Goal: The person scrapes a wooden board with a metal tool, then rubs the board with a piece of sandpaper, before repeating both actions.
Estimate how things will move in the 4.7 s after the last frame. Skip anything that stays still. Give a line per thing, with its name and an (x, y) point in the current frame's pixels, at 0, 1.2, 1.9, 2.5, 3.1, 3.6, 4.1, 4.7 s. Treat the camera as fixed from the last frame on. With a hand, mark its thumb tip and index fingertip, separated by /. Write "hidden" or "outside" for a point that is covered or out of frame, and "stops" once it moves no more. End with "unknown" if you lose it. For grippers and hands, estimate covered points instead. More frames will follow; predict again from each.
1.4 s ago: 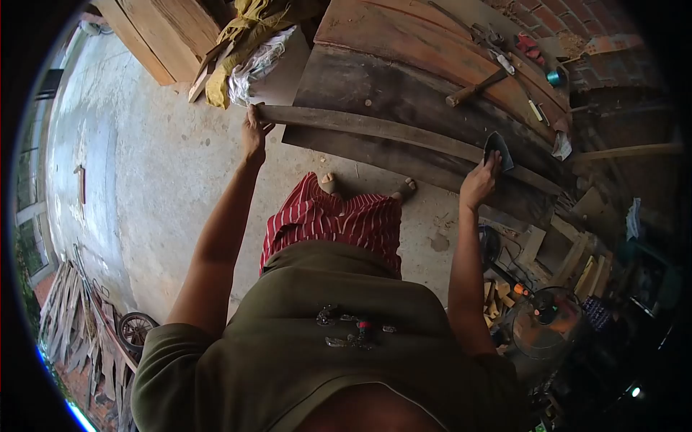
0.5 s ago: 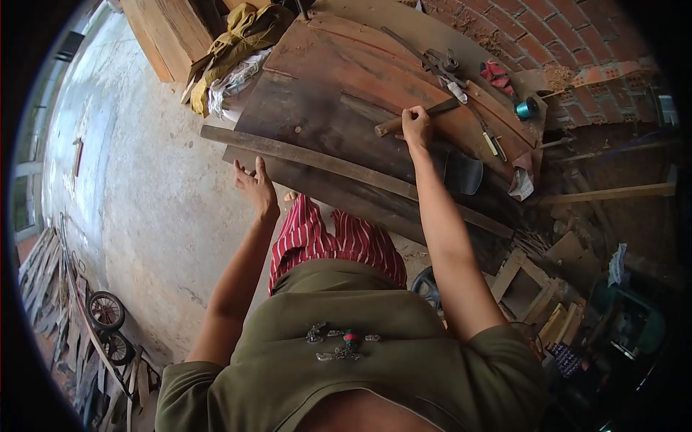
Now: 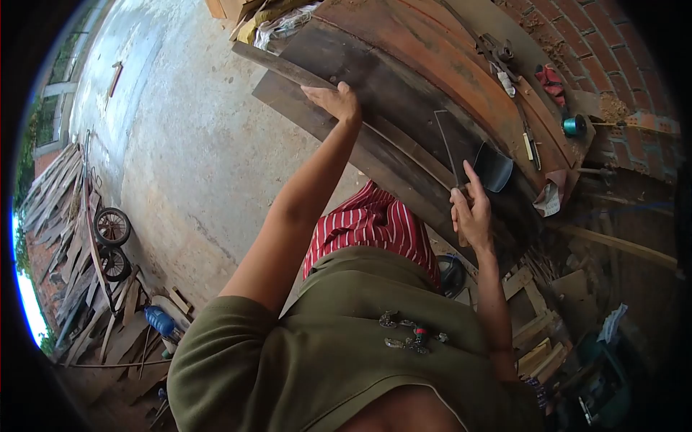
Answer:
long narrow wooden board: (381, 127) (412, 172) (399, 156) (380, 133) (374, 125) (376, 126) (388, 135) (382, 128)
metal scraper blade with wooden handle: (458, 178) (477, 242) (452, 212) (426, 177) (376, 127) (378, 130) (395, 143) (377, 122)
left hand: (342, 84)/(301, 89) (392, 132)/(353, 126) (377, 148)/(352, 134) (438, 193)/(389, 169) (420, 166)/(372, 151) (415, 159)/(370, 146) (424, 169)/(378, 156) (419, 162)/(376, 147)
right hand: (455, 190)/(464, 162) (494, 262)/(485, 244) (469, 236)/(456, 212) (447, 205)/(434, 180) (392, 156)/(381, 126) (395, 160)/(384, 129) (416, 174)/(400, 144) (404, 154)/(384, 125)

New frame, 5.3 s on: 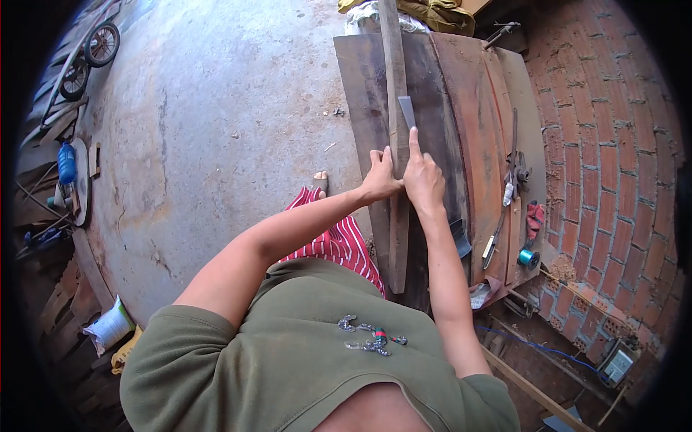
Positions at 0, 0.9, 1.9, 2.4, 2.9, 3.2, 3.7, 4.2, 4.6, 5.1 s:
long narrow wooden board: (399, 146) (396, 143) (393, 146) (392, 132) (391, 115) (391, 109) (392, 102) stops
metal scraper blade with wooden handle: (412, 126) (411, 149) (403, 120) (402, 87) (398, 66) (397, 63) (392, 37) (390, 23) stops
left hand: (410, 186)/(386, 148) (409, 156)/(379, 124) (409, 172)/(377, 129) (412, 173)/(379, 129) (409, 147)/(378, 103) stops
right hand: (413, 160)/(418, 129) (414, 180)/(416, 151) (406, 154)/(408, 124) (406, 119)/(406, 89) (401, 94)/(402, 68) (402, 93)/(401, 67) (399, 61)/(395, 35) (396, 48)/(393, 26) (394, 55)/(390, 30) (393, 48)/(391, 27)

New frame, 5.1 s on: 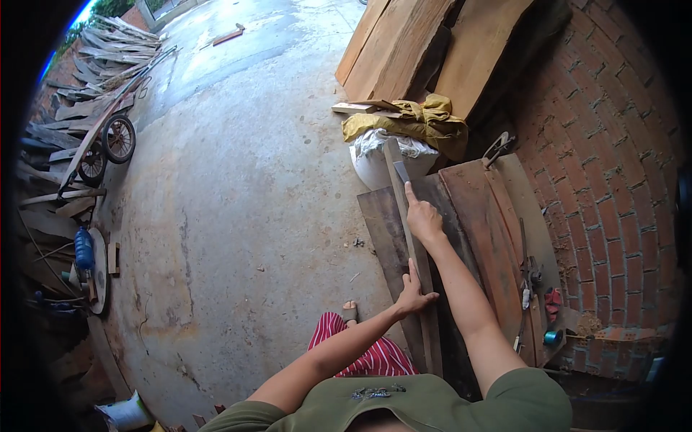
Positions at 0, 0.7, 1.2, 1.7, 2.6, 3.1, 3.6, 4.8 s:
long narrow wooden board: (417, 254) (415, 271) (417, 306) (416, 314) (410, 285) (408, 274) (408, 266) (400, 242)
metal scraper blade with wooden handle: (407, 181) (447, 259) (454, 332) (417, 276) (401, 234) (393, 212) (394, 206) (383, 185)
left hand: (437, 295)/(407, 256) (423, 294)/(407, 272) (411, 299)/(396, 277) (415, 327)/(398, 299) (405, 307)/(403, 279) (397, 296)/(404, 277) (397, 288)/(401, 266) (385, 244)/(392, 232)
right hand: (415, 208)/(409, 183) (449, 280)/(449, 258) (453, 349)/(459, 329) (414, 302)/(419, 277) (408, 260)/(404, 234) (400, 237)/(396, 211) (401, 232)/(397, 205) (393, 211)/(386, 185)

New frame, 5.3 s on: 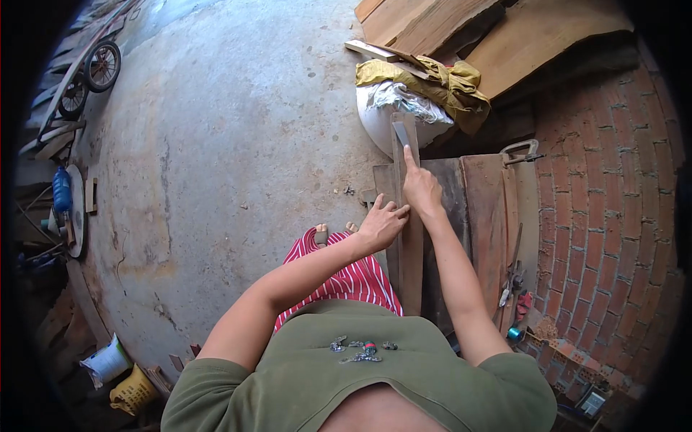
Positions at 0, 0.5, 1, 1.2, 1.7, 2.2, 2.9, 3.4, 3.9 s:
long narrow wooden board: (412, 225) (411, 232) (410, 232) (412, 236) stops
metal scraper blade with wooden handle: (405, 146) (412, 168) (424, 227) (427, 216) (425, 200) (422, 182) (412, 185) (408, 188) (406, 175)
left hand: (394, 226)/(405, 215) (391, 229)/(405, 216) (390, 230)/(406, 213) (391, 234)/(407, 214) (394, 243)/(404, 223) (391, 245)/(404, 224) stops
right hand: (412, 175)/(409, 146) (416, 199)/(415, 169) (428, 258)/(426, 228) (429, 247)/(430, 217) (428, 230)/(428, 200) (426, 212)/(424, 183) (417, 216)/(417, 187) (413, 218)/(412, 187) (413, 206)/(408, 175)

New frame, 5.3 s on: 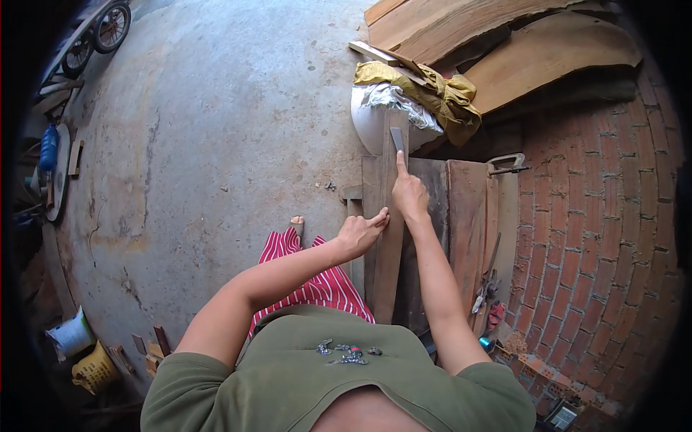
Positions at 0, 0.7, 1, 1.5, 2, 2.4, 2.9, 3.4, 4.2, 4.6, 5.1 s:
long narrow wooden board: (391, 225) (392, 221) (393, 218) (393, 216) (393, 218) (392, 220) (392, 220) (392, 220) (391, 228) (395, 229) (393, 244)
metal scraper blade with wooden handle: (400, 151) (410, 136) (409, 151) (407, 131) (402, 125) (400, 139) (400, 132) (397, 126) (413, 220) (396, 239) (408, 228)
left hand: (368, 233)/(385, 215) (366, 233)/(385, 216) (367, 232)/(386, 214) (366, 232)/(387, 215) (364, 233)/(386, 215) (364, 233)/(386, 215) (364, 233)/(386, 215) (363, 232)/(388, 214) (391, 150)/(388, 131) (358, 163)/(364, 148) (371, 252)/(391, 237)
right hand: (401, 181)/(401, 152) (411, 163)/(412, 137) (410, 181)/(411, 153) (408, 160)/(408, 133) (403, 156)/(404, 129) (400, 170)/(401, 140) (402, 163)/(402, 134) (397, 156)/(398, 129) (403, 238)/(421, 219) (388, 263)/(401, 244) (403, 253)/(414, 229)

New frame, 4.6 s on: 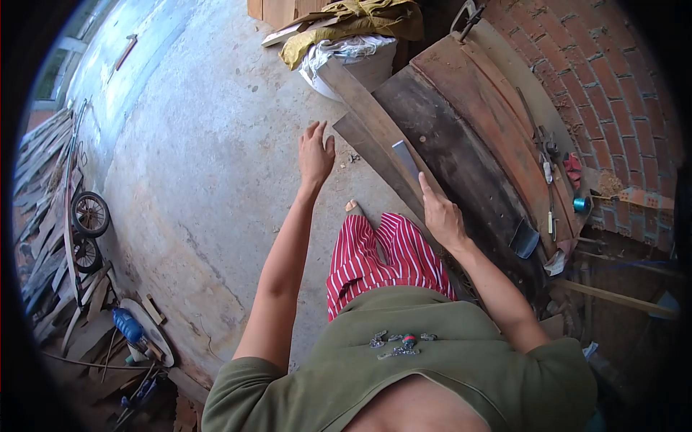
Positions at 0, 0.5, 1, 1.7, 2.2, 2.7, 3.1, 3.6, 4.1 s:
long narrow wooden board: (409, 164) (419, 178) (418, 182) (418, 179) (417, 175) (419, 180) (422, 184) (416, 173) (410, 162)
metal scraper blade with wooden handle: (417, 173) (419, 154) (401, 138) (381, 111) (416, 161) (416, 165) (387, 133) (357, 101) (358, 96)
left hand: (330, 137)/(324, 121) (406, 200)/(412, 173) (407, 201)/(412, 174) (405, 201)/(411, 173) (413, 220)/(423, 193) (419, 211)/(421, 198) (417, 208)/(419, 188) (405, 200)/(411, 175) (407, 198)/(408, 173)
right hand: (426, 200)/(424, 174) (433, 181)/(426, 151) (416, 159)/(404, 134) (396, 133)/(385, 108) (431, 184)/(419, 156) (433, 190)/(421, 162) (404, 155)/(389, 127) (374, 121)/(361, 97) (374, 118)/(362, 94)

